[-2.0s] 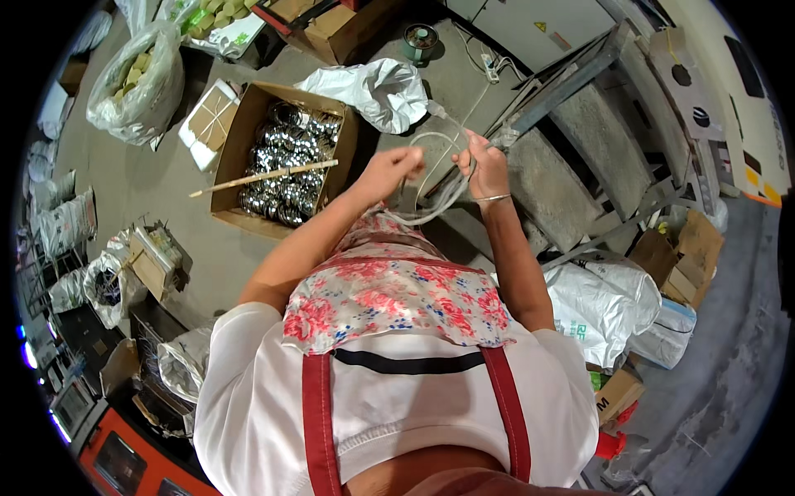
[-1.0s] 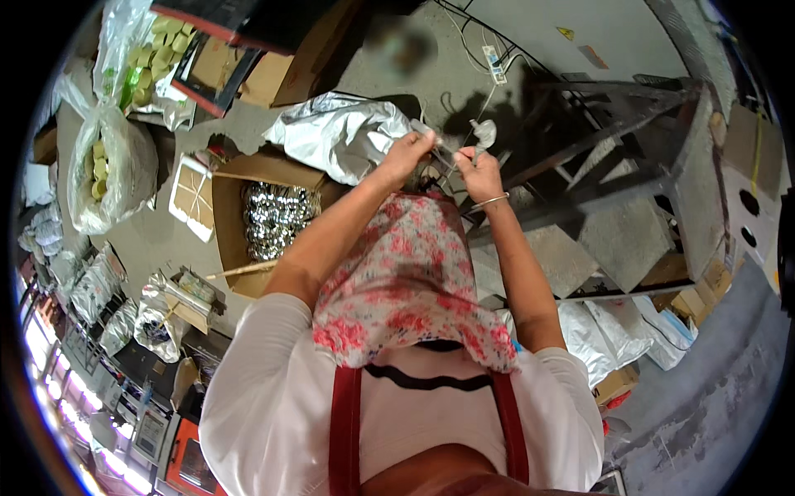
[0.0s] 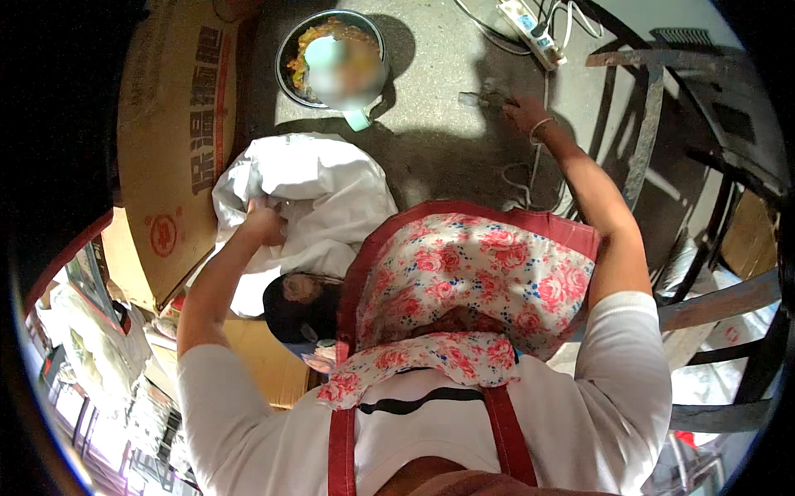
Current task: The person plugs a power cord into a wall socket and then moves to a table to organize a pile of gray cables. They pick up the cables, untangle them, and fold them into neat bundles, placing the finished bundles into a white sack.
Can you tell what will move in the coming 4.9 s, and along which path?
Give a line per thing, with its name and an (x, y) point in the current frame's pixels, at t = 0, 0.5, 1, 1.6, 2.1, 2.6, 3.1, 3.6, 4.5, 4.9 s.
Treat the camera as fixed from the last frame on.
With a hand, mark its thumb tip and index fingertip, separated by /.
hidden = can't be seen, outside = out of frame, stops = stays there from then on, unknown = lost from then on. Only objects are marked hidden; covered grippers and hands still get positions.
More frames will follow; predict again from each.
gray power cord: (528, 161) (547, 133) (549, 141) (535, 123) (548, 125) (549, 127) (554, 125) (533, 150) (541, 145) (539, 148)
green electric pot with glass lid: (333, 62) (333, 62) (324, 58) (338, 55) (338, 54) (345, 57) (354, 56) (364, 89) stops
crumpled empty white sack: (304, 211) (322, 209) stops
left hand: (282, 242)/(287, 224) (325, 135)/(318, 125) (358, 99)/(329, 100) (353, 103)/(336, 99) (284, 20)/(300, 25) (287, 23)/(299, 28) (293, 22)/(304, 32) (268, 52)/(267, 34) (459, 199)/(437, 205) (458, 197)/(435, 203)
right hand: (504, 107)/(509, 108) (483, 102)/(477, 95) (487, 117)/(487, 117) (410, 85)/(413, 78) (400, 84)/(401, 90) (409, 82)/(410, 77) (431, 80)/(428, 83) (528, 71)/(528, 73) (549, 6)/(560, 11) (536, 5)/(538, 10)

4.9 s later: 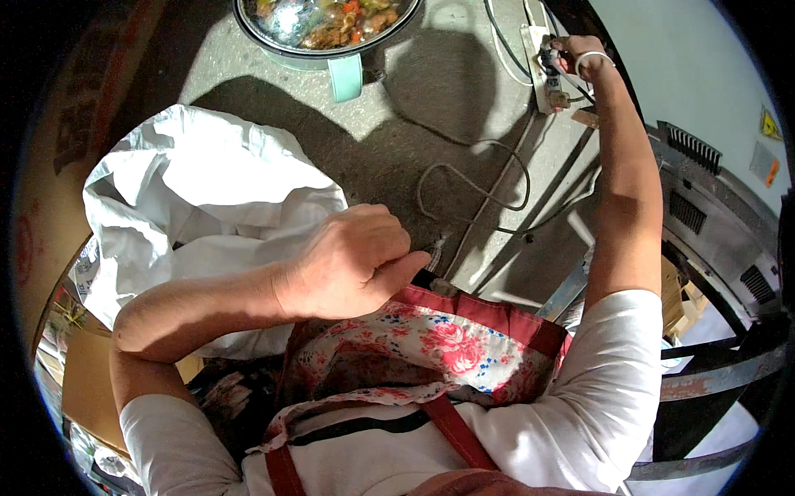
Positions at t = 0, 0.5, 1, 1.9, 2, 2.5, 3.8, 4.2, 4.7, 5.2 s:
gray power cord: (484, 184) (481, 182) (479, 171) (477, 179) (475, 179) (476, 182) (489, 189) (456, 176) stops
left hand: (416, 261)/(384, 265) (413, 252)/(390, 252) (406, 227)/(390, 230) (401, 234)/(384, 238) (401, 236)/(384, 238) (402, 236)/(382, 239) (407, 234)/(387, 237) (417, 267)/(380, 270) (320, 438)/(315, 435) (253, 452)/(254, 441)
right hand: (555, 40)/(554, 45) (565, 46)/(564, 37) (553, 46)/(557, 40) (565, 50)/(565, 43) (559, 51)/(562, 45) (560, 57)/(564, 48) (562, 72)/(558, 56) (573, 48)/(569, 30) (491, 211)/(499, 183) (503, 381)/(478, 358)

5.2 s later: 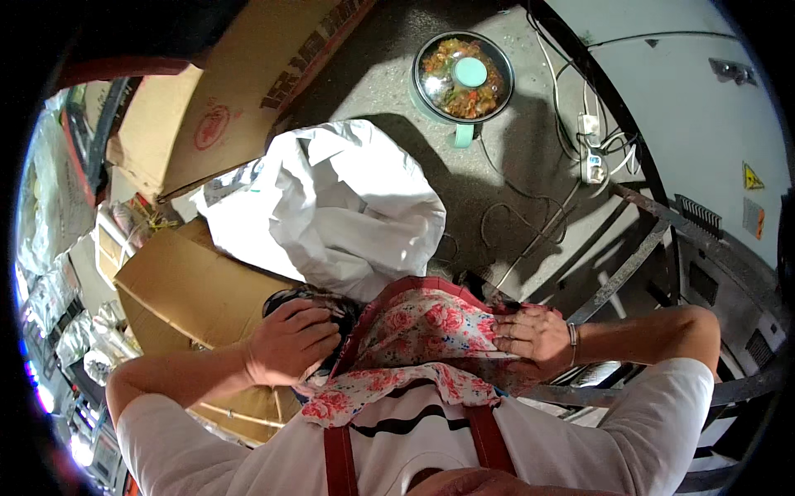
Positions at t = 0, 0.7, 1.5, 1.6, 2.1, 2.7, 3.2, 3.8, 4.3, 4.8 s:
green electric pot with glass lid: (461, 79) (461, 79) (461, 79) (461, 79) (461, 79) (461, 79) (461, 79) (461, 79) (465, 101) (469, 95)
left hand: (324, 350)/(333, 338) (333, 394)/(320, 388) (428, 381)/(423, 376) (431, 381)/(426, 378) (434, 383)/(430, 379) (438, 382)/(431, 381) (445, 383)/(439, 382) (442, 395)/(441, 389) (453, 166)/(436, 148) (453, 142)/(442, 126)
right hand: (514, 366)/(500, 341) (491, 307)/(498, 302) (508, 144)/(514, 139) (530, 146)/(535, 142) (524, 164)/(527, 159) (488, 147)/(476, 138) (488, 174)/(491, 167) (545, 151)/(549, 145) (529, 137)/(530, 121) (533, 141)/(520, 120)

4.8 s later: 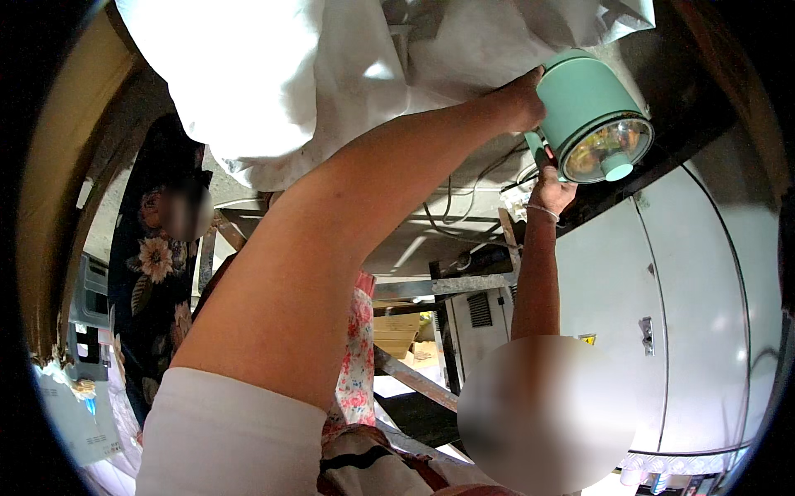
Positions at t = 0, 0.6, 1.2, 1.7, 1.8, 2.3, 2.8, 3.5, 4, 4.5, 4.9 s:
gray power cord: (470, 198) (470, 198) (479, 206) hidden hidden hidden hidden (454, 208) (454, 208) hidden hidden
green electric pot with glass lid: (594, 118) (593, 122) (595, 135) (593, 119) (592, 117) (592, 118) (590, 120) (593, 133) stops
left hand: (541, 109)/(546, 80) (537, 107)/(543, 73) (524, 161)/(529, 136) (562, 185)/(558, 164) (566, 186)/(557, 167) (561, 186)/(558, 171) (562, 192)/(551, 171) (469, 267)/(449, 260) (281, 485)/(267, 451) (179, 466)/(174, 464) (106, 427)/(106, 415)
right hand: (548, 169)/(561, 150) (547, 162)/(555, 152) (511, 168)/(515, 166) (546, 147)/(548, 149) (550, 146)/(551, 147) (557, 148)/(557, 148) (560, 149)/(557, 148) (435, 227)/(437, 229) (352, 409)/(370, 401) (320, 438)/(327, 422) (180, 431)/(182, 413)

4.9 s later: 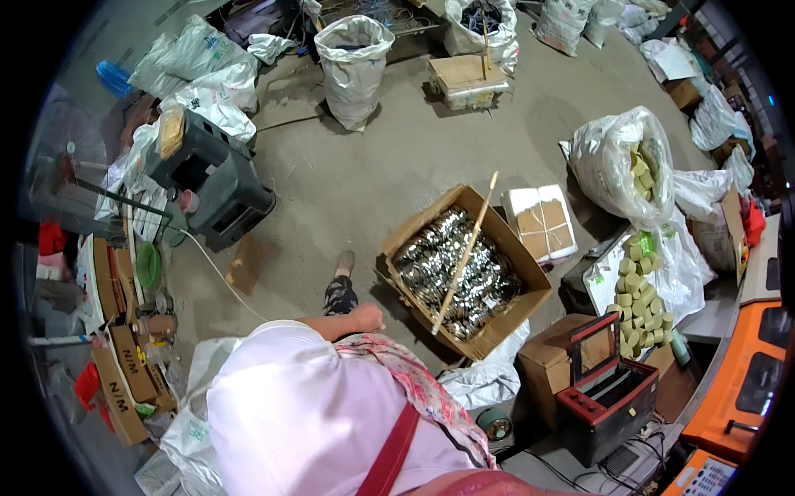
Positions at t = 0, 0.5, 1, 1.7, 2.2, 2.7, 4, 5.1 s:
long bamboo stick: (484, 50) (484, 50) (484, 50) (484, 50) (484, 50) (484, 50) (484, 50) (501, 54)
left hand: (383, 329)/(374, 325) (257, 205)/(253, 220) (295, 160)/(290, 168) (365, 73)/(358, 72) (427, 50)/(425, 48) (433, 63)/(422, 69) (344, 70)/(344, 77) (410, 31)/(409, 35)
right hand: (427, 388)/(430, 388) (403, 257)/(410, 271) (414, 237)/(421, 244) (454, 164)/(453, 172) (460, 167)/(456, 176) (533, 191)/(532, 199) (436, 31)/(440, 35) (501, 68)/(504, 72)

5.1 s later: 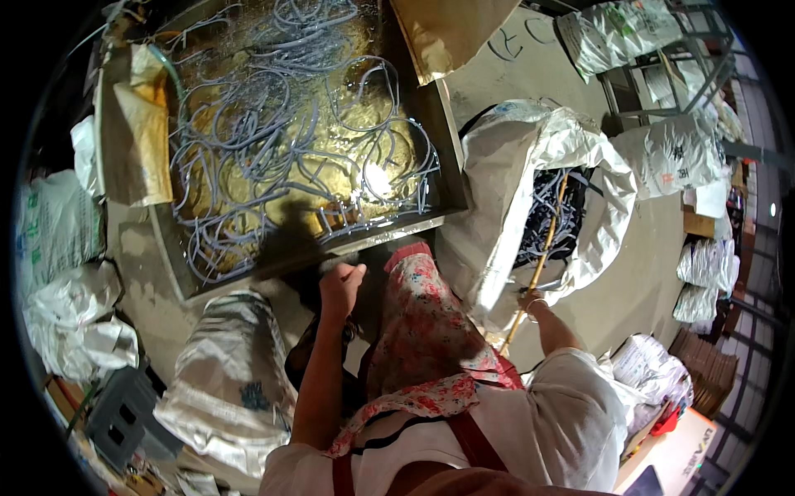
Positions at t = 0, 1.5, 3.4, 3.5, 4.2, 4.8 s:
long bamboo stick: (543, 260) (641, 194) (449, 152) (444, 150) (490, 214) (632, 250)
tangled pile of gray cables: (286, 130) (286, 130) (278, 237) (278, 227) (292, 266) (306, 276)
white sack of gray cable bundles: (230, 378) (230, 378) (230, 378) (230, 378) (233, 391) (243, 421)
left hand: (366, 271)/(361, 279) (389, 291)/(378, 278) (377, 300)/(365, 287) (376, 302)/(365, 289) (225, 444)/(215, 450) outside
right hand: (525, 300)/(525, 299) (678, 247)/(681, 234) (448, 184)/(434, 167) (432, 182)/(418, 167) (519, 234)/(505, 220) (627, 331)/(629, 334)

